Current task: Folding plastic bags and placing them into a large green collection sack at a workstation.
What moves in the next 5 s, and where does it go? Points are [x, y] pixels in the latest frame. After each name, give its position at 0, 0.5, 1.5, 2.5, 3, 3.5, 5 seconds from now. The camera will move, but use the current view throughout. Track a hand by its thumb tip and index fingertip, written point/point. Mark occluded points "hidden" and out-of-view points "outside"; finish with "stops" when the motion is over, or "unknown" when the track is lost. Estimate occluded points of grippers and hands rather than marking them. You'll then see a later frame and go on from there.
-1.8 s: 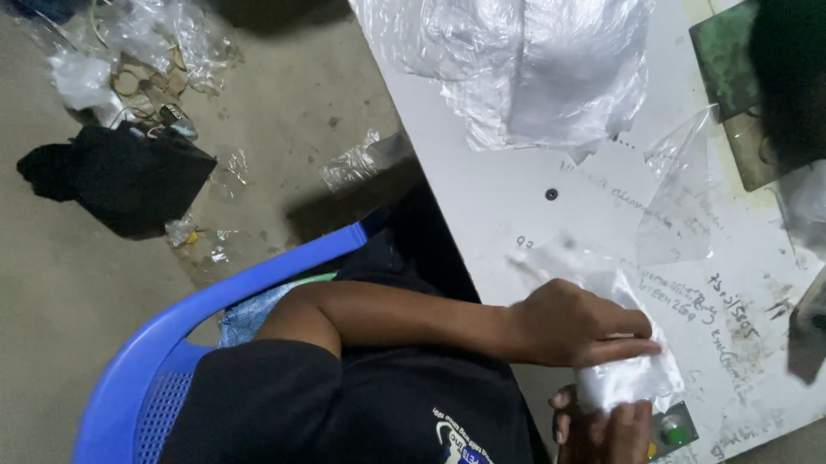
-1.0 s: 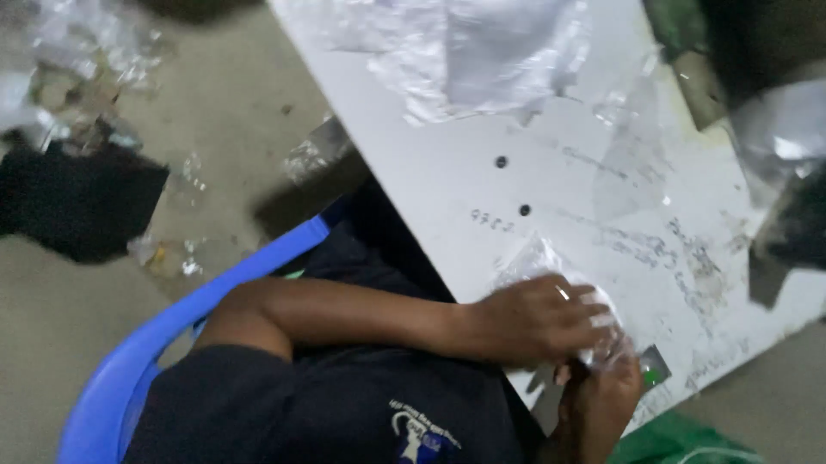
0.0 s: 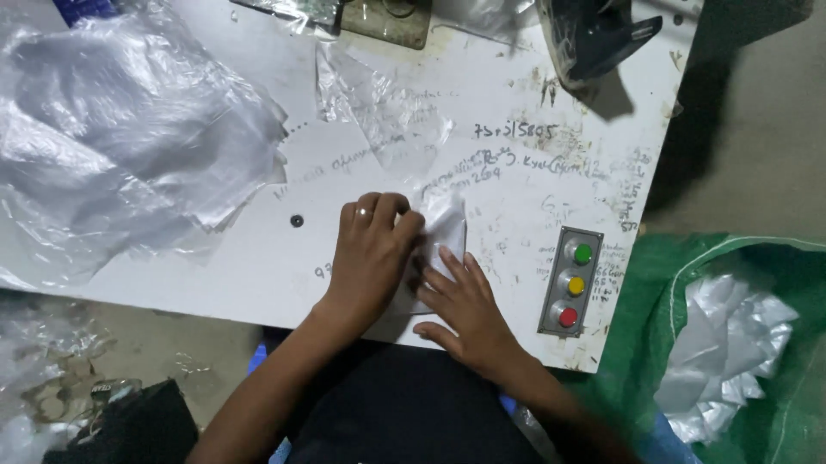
folded plastic bag packet: [434, 247] [427, 260] [373, 306] [368, 246] [388, 247] [422, 251] hidden
left hand: [414, 238]/[416, 224] [405, 235]/[406, 222] [370, 280]/[364, 271] [384, 287]/[370, 287] [405, 282]/[398, 295] [432, 281]/[426, 284] [416, 260]/[412, 247]
right hand: [417, 318]/[422, 272] [412, 321]/[428, 272] [391, 287]/[391, 262] outside/[657, 15] [620, 113]/[611, 142] [451, 264]/[452, 288] [645, 280]/[660, 262]

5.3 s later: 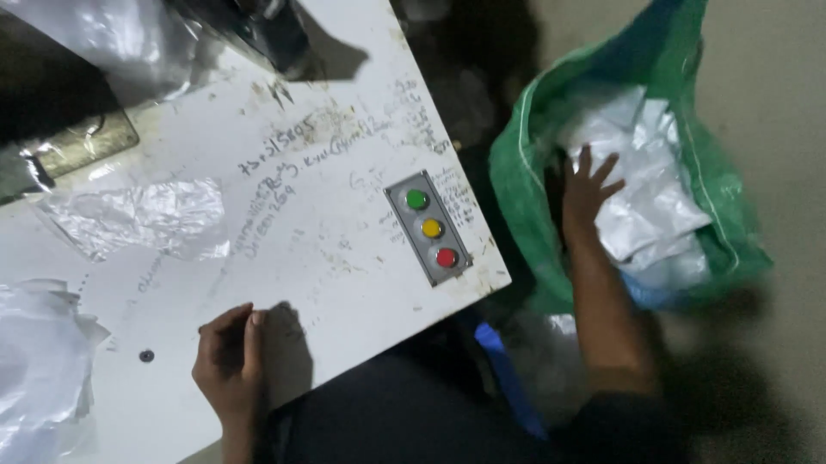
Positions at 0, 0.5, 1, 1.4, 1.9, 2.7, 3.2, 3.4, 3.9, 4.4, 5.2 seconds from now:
small stack of clear plastic bags: [116, 41] [116, 41] [116, 41] outside [318, 174] [331, 400] [294, 375] [322, 345] [332, 334] [332, 331] [295, 343]
stack of clear plastic bags: hidden hidden outside outside outside [177, 251] stops
clear plastic wrapper bag: hidden hidden hidden hidden hidden hidden hidden hidden outside [35, 363] [177, 351]
left hand: [254, 319]/[244, 311] [236, 308]/[213, 283] outside outside outside [313, 423]/[306, 453] [285, 388]/[299, 372] [287, 415]/[278, 379] [37, 369]/[26, 382] [70, 376]/[73, 387] [202, 356]/[204, 367]
right hand: [562, 175]/[566, 157] [514, 177]/[509, 160] [188, 79]/[220, 54] outside [343, 185]/[378, 151] [338, 379]/[323, 344] [302, 399]/[310, 347] [312, 351]/[312, 318] [319, 344]/[329, 304] [322, 336]/[324, 316] [321, 356]/[299, 326]

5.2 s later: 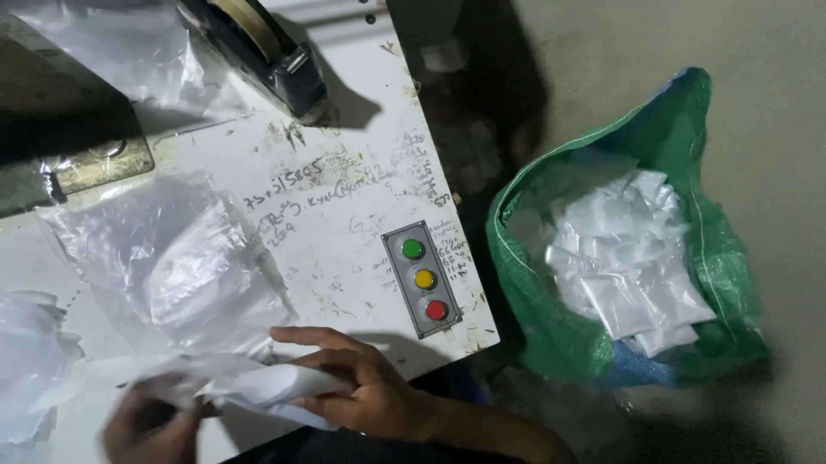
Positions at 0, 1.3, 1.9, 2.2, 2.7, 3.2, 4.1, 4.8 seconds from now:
small stack of clear plastic bags: [277, 384] [297, 342] [331, 331] [327, 347] [325, 377] [303, 379] [241, 366] [348, 377]
clear plastic wrapper bag: [161, 376] [307, 336] [335, 321] [328, 342] [325, 377] [303, 379] [241, 366] [348, 377]
left hand: [185, 380]/[185, 392] [318, 367]/[313, 355] [318, 327]/[316, 302] [311, 340]/[311, 333] [314, 349]/[302, 345] [287, 363]/[287, 358] [285, 384]/[282, 388] [302, 376]/[300, 362]
right hand: [301, 401]/[284, 368] [366, 325]/[360, 319] [347, 332]/[341, 309] [351, 373]/[347, 345] [338, 345]/[337, 331] [329, 317]/[328, 282] [321, 170]/[342, 196] [373, 360]/[379, 337]

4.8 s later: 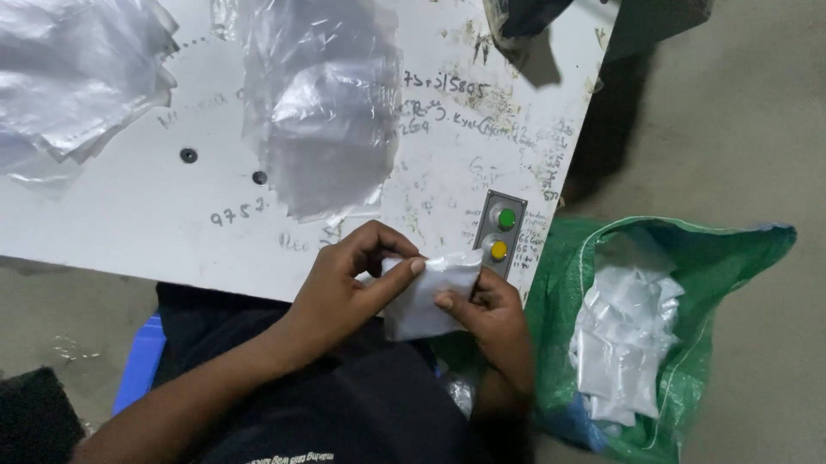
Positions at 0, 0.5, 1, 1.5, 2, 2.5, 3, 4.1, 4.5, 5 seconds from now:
stack of clear plastic bags: [323, 103] [323, 103] [322, 103] [352, 303] [330, 305] [314, 309] [346, 293] [291, 200] [397, 197] [394, 201]
single transparent plastic bag: hidden hidden outside outside [255, 41] [293, 158] hidden hidden hidden hidden
clear plastic wrapper bag: hidden hidden hidden hidden hidden hidden hidden hidden [74, 53] [122, 86]
left hand: [418, 271]/[410, 256] [283, 175]/[279, 177] [336, 106]/[282, 111] [285, 333]/[276, 335] [265, 331]/[261, 341] [246, 323]/[265, 310] [296, 275]/[266, 314] [285, 194]/[303, 182] [108, 82]/[84, 93] [159, 123]/[138, 130]
right hand: [446, 292]/[453, 276] [560, 298]/[577, 285] [346, 157]/[409, 106] [390, 197]/[391, 177] [277, 122]/[283, 113] [306, 158]/[305, 153] [391, 310]/[395, 278] [319, 246]/[330, 202] [369, 201]/[383, 183] [376, 205]/[401, 176]

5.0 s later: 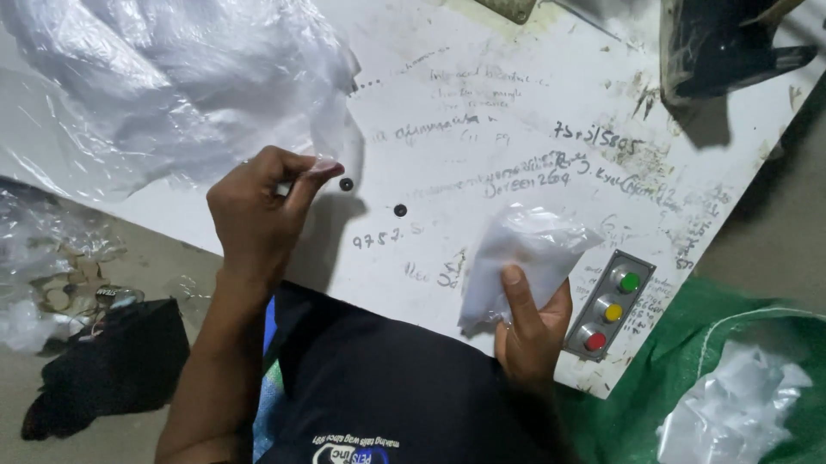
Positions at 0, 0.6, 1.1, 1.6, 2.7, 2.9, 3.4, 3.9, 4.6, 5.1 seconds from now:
stack of clear plastic bags: [523, 262] [521, 271] [471, 280] [442, 269] [512, 220] [489, 205] [470, 263] [460, 290] [472, 226] [478, 235]
clear plastic wrapper bag: [310, 129] [314, 156] [387, 206] [453, 249] [521, 217] [497, 204] [471, 260] [460, 290] [472, 226] [478, 235]
left hand: [331, 163]/[313, 168] [336, 173]/[323, 176] [414, 237]/[386, 228] [432, 227]/[440, 228] [497, 261]/[515, 227] [491, 243]/[496, 203] [468, 250]/[472, 238] [464, 260]/[454, 241] [458, 253]/[456, 261] [488, 278]/[485, 280]
right hand: [510, 271]/[533, 235] [508, 279]/[538, 242] [464, 295]/[489, 254] [465, 291]/[467, 261] [538, 250]/[538, 241] [509, 235]/[522, 225] [472, 296]/[502, 255] [486, 268]/[484, 261] outside/[780, 38] [714, 167]/[692, 201]

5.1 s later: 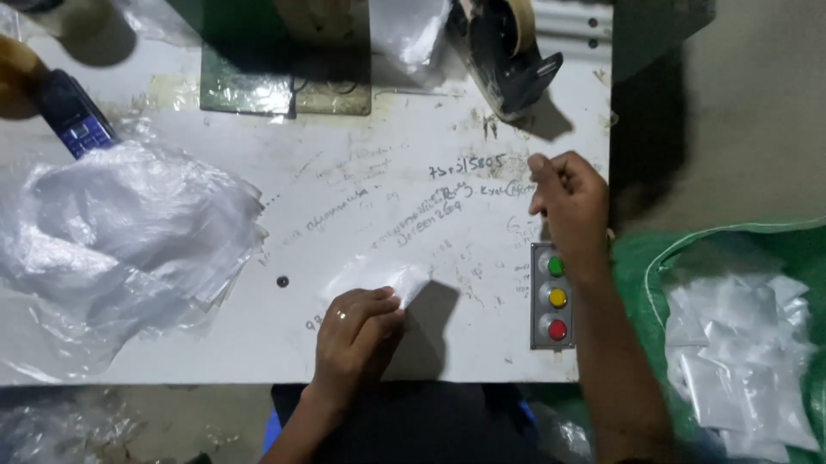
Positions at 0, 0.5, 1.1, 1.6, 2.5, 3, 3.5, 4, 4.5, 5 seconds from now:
stack of clear plastic bags: [377, 284] [423, 305] [442, 326] hidden hidden hidden hidden hidden hidden hidden
clear plastic wrapper bag: [377, 284] [423, 305] [442, 326] hidden hidden hidden hidden hidden hidden hidden
left hand: [401, 314]/[397, 317] [427, 308]/[416, 313] [414, 307]/[405, 289] [379, 266]/[377, 254] [350, 180]/[355, 182] [361, 180]/[361, 179] [357, 179]/[358, 182] [352, 178]/[357, 184] [99, 26]/[137, 37] outside
right hand: [532, 160]/[537, 188] [441, 293]/[451, 322] [447, 321]/[457, 310] [677, 333]/[672, 307] [396, 192]/[397, 183] [393, 203]/[397, 188] [396, 209]/[397, 192] [395, 209]/[395, 192] [427, 144]/[447, 120] outside

